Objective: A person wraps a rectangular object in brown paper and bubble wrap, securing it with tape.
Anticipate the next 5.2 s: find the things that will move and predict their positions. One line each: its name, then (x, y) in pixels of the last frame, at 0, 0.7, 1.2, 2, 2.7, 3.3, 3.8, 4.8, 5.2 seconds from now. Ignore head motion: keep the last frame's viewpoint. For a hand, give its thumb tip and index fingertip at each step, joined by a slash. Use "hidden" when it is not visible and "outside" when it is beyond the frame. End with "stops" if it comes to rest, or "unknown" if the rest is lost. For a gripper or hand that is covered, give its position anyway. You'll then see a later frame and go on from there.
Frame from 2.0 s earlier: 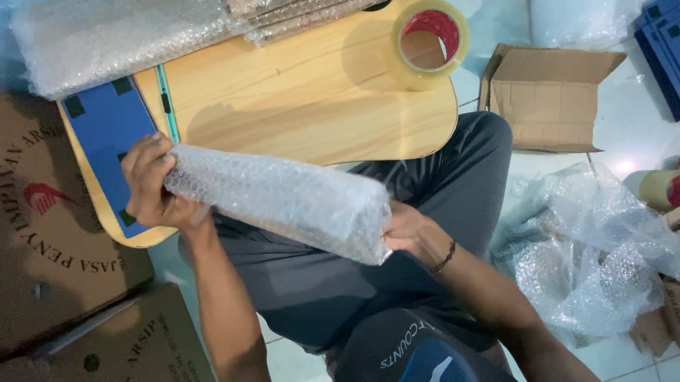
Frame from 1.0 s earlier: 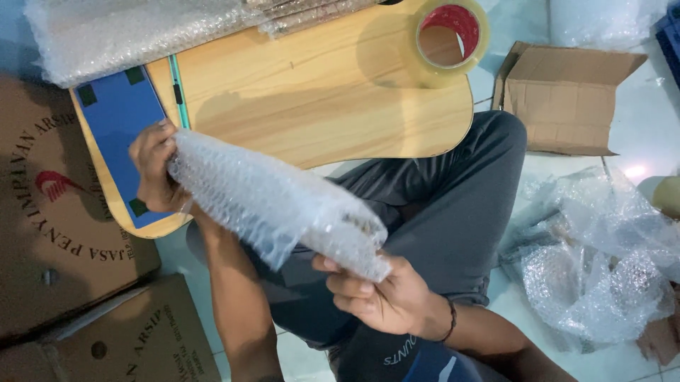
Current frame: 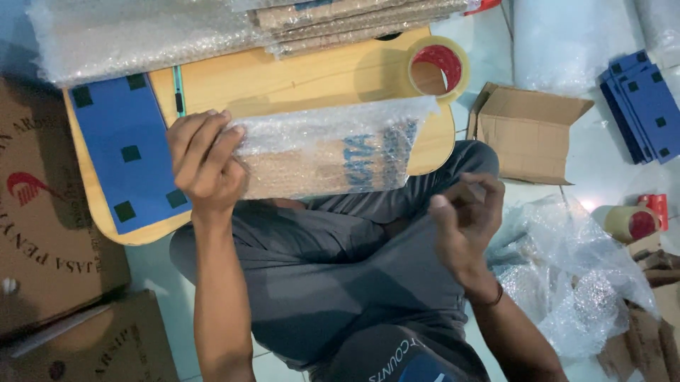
bubble-wrapped brown paper package: (313, 151) (324, 146) (326, 145) (325, 144) (324, 139) (291, 138) stops
clear packing tape roll with red core: (435, 70) (435, 70) (435, 70) (435, 70) (435, 70) (435, 70) (445, 93) (417, 111) (417, 111)
left hand: (214, 141)/(247, 128) (235, 119)/(257, 110) (248, 118)/(271, 104) (310, 156)/(299, 123) (316, 156)/(317, 127) (329, 179)/(291, 126) (343, 203)/(325, 173) (441, 246)/(444, 237) unknown
right hand: (441, 197)/(466, 171) (317, 145)/(314, 136) (313, 166)/(316, 135) (316, 169)/(319, 150) (334, 155)/(336, 151) (404, 135)/(415, 117) (427, 127)/(439, 109) (491, 26)/(497, 23) outside

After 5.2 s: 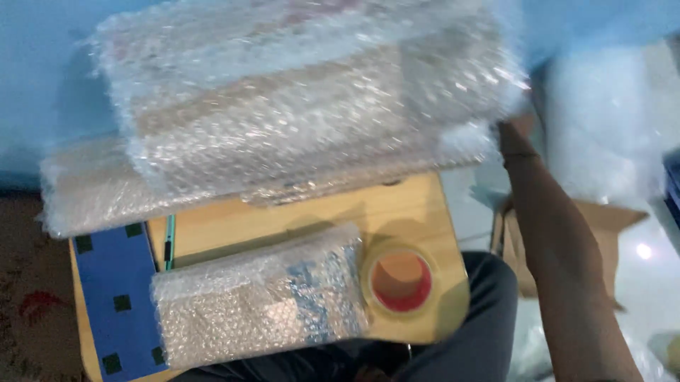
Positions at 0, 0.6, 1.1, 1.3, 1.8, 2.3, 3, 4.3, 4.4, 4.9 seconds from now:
red tape dispenser: (460, 232) (476, 252) (488, 266) (414, 380) outside outside outside outside outside (184, 306)
right hand: (493, 90)/(497, 95) (501, 108)/(504, 106) (522, 264)/(521, 268) (454, 355)/(445, 329) outside outside outside outside outside outside

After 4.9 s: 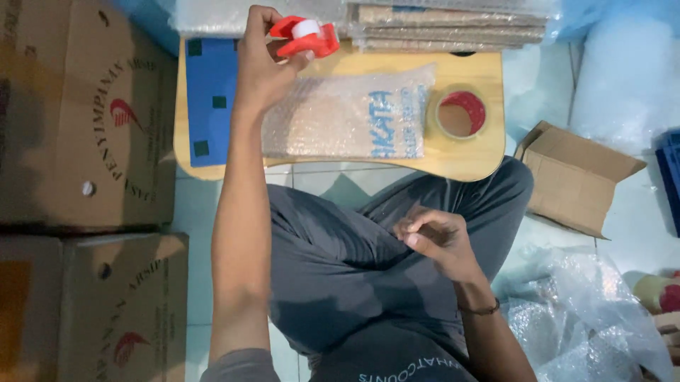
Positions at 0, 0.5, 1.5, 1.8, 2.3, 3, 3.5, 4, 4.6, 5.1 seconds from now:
left hand: (306, 57)/(283, 23) (287, 72)/(270, 15) (344, 103)/(335, 107) (342, 98)/(332, 103) (379, 85)/(376, 84) (364, 89)/(374, 84) (365, 89)/(375, 81) (362, 103)/(376, 94) (355, 112)/(383, 79) (357, 118)/(376, 85)
right hand: (408, 243)/(410, 233) (381, 198)/(382, 189) (375, 115)/(398, 86) (371, 122)/(388, 81) (374, 125)/(391, 81) (372, 123)/(399, 92) (373, 123)/(389, 99) (369, 121)/(389, 107) stops

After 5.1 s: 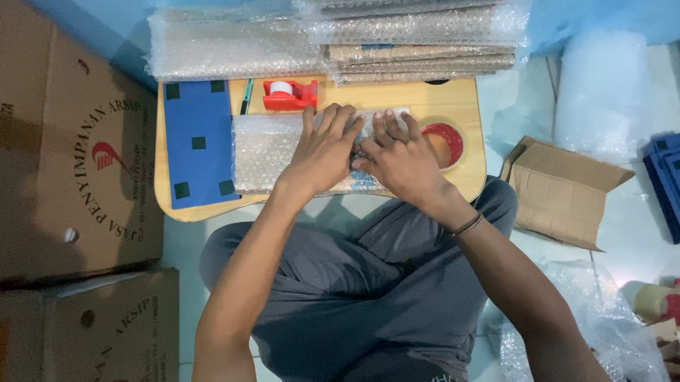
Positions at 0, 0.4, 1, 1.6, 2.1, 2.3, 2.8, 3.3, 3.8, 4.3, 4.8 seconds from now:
bubble-wrapped brown paper package: (322, 153) (320, 154) (320, 150) (321, 148) (320, 159) (320, 159) (322, 160) (322, 165) stops
left hand: (341, 155)/(359, 122) (348, 169)/(334, 125) (328, 196)/(328, 129) (324, 193)/(324, 127) (315, 189)/(311, 153) (306, 187)/(313, 154) (300, 199)/(295, 159) (280, 206)/(280, 169) (320, 214)/(308, 146) (297, 209)/(290, 152) (332, 235)/(292, 158)
right hand: (354, 163)/(372, 146) (354, 163)/(367, 139) (334, 198)/(337, 147) (355, 186)/(345, 130) (357, 195)/(346, 145) (355, 197)/(345, 147) (353, 192)/(349, 150) (358, 190)/(343, 156) (357, 185)/(348, 160) (360, 185)/(346, 160) (330, 223)/(343, 171)

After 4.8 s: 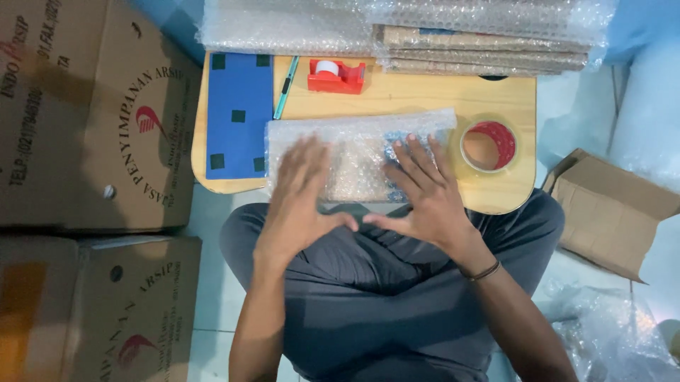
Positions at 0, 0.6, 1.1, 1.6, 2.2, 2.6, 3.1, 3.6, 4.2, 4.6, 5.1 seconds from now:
bubble-wrapped brown paper package: (358, 158) (356, 158) (354, 162) (343, 166) (195, 79) (256, 5) (292, 7) stops
left hand: (363, 230)/(332, 147) (329, 190)/(338, 150) (272, 193)/(241, 182) (285, 175)/(248, 167) (118, 131)/(83, 116) (171, 3)/outside outside (247, 55)/(189, 15) (396, 253)/(392, 250) (402, 228)/(392, 255) (402, 228)/(396, 247)
right hand: (362, 218)/(383, 166) (365, 169)/(387, 119) (358, 221)/(366, 176) (374, 195)/(361, 180) (354, 167)/(357, 146) (353, 177)/(362, 161) (353, 176)/(363, 161) (363, 177)/(372, 164) (428, 239)/(436, 237) (504, 255)/(490, 262) (498, 250)/(488, 257)

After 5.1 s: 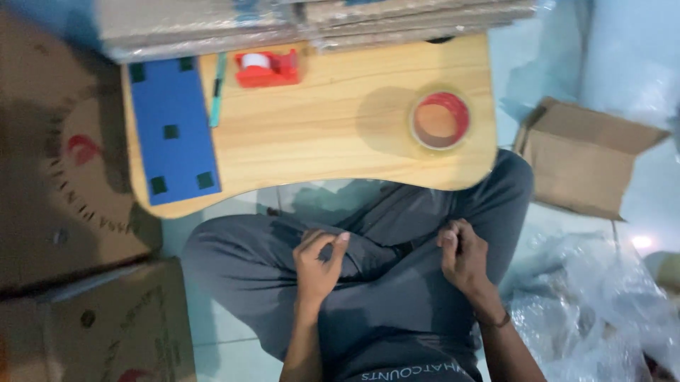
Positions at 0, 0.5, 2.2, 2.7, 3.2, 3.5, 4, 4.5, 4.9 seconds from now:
large bubble wrap sheet: (606, 297) (606, 297) hidden (437, 163) (334, 151) (277, 171) (179, 193) (151, 249) (182, 242)
small bubble wrap piece: hidden hidden hidden (561, 243) (494, 236) (496, 234) (499, 227) (482, 244) (482, 244)
left hand: (345, 228)/(344, 247) (346, 238)/(341, 243) (532, 298)/(534, 235) (392, 216)/(386, 186) (277, 201)/(264, 152) (189, 215)/(199, 171) (118, 251)/(95, 189) (93, 233)/(104, 165) (54, 255)/(94, 174)
right hand: (452, 229)/(446, 236) (498, 241)/(495, 247) unknown

